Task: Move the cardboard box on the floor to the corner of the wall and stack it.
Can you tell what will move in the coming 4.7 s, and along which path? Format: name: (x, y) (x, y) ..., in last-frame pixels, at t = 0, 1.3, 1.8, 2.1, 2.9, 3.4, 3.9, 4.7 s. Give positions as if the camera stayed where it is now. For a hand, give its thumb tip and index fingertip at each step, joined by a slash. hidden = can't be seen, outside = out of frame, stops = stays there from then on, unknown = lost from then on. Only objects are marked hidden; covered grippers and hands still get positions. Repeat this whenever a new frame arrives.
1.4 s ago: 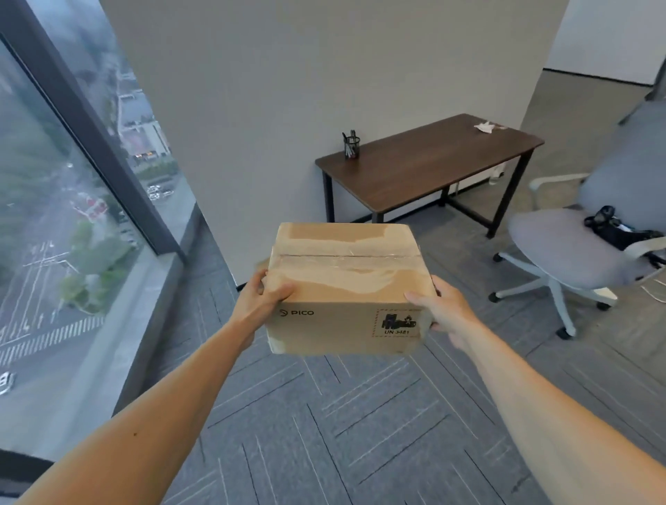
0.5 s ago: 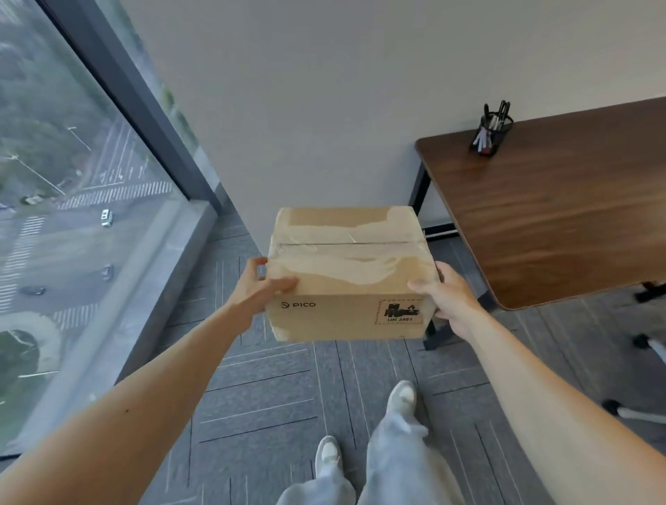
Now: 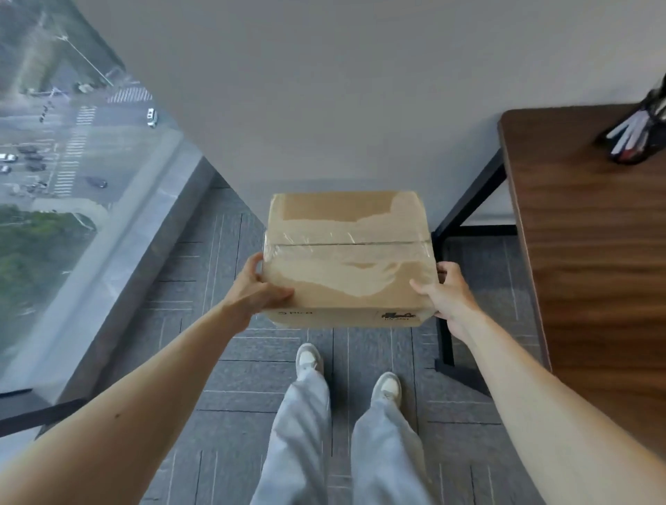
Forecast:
left hand: (295, 296)/(271, 256) (311, 267)/(296, 249) (311, 257)/(296, 237) (292, 252)/(281, 233) unknown
right hand: (409, 279)/(428, 267) (384, 253)/(391, 251) (376, 251)/(389, 241) (365, 243)/(372, 233) outside unknown

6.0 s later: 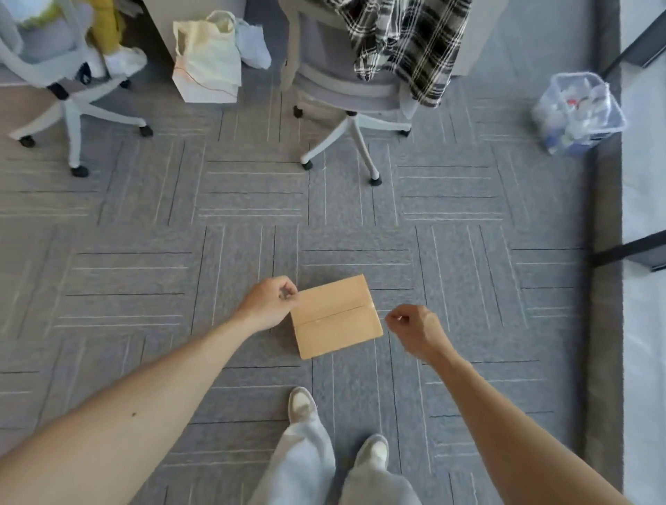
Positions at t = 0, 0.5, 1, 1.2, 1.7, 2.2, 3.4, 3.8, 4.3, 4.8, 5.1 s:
plain-topped brown cardboard box: (335, 315) (335, 315) (335, 316) (336, 317) (325, 297) (246, 264) hidden hidden hidden hidden hidden
left hand: (300, 296)/(297, 300) (318, 312)/(308, 311) (312, 317)/(285, 314) (317, 320)/(296, 320) (298, 298)/(268, 296) (177, 284)/(125, 289) unknown
right hand: (391, 320)/(389, 330) (373, 314)/(369, 315) (359, 309)/(374, 300) (355, 309)/(369, 305) (350, 286)/(370, 282) (290, 235)/(322, 222) unknown

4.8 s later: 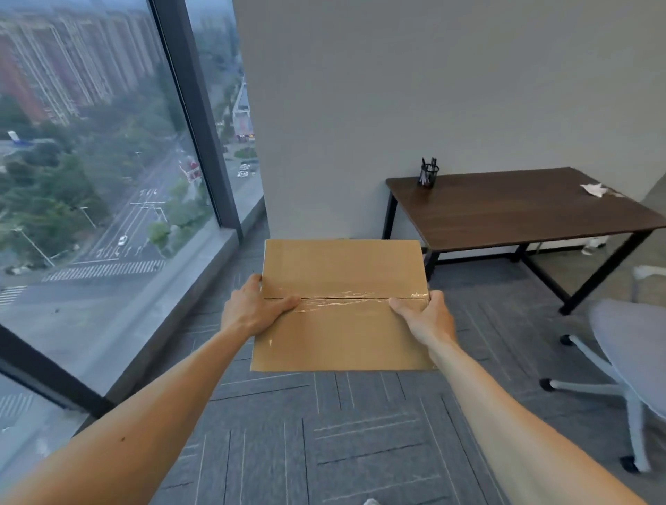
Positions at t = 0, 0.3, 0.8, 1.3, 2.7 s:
plain-topped brown cardboard box: (343, 302) (339, 238) (327, 200) (336, 212) (335, 233)
left hand: (302, 293)/(265, 275) (306, 231)/(278, 225) (305, 192)/(286, 196) (316, 208)/(301, 211) (318, 232)/(306, 232)
right hand: (389, 296)/(416, 299) (371, 230)/(392, 235) (350, 193)/(364, 199) (355, 208)/(366, 212) (349, 229)/(359, 232)

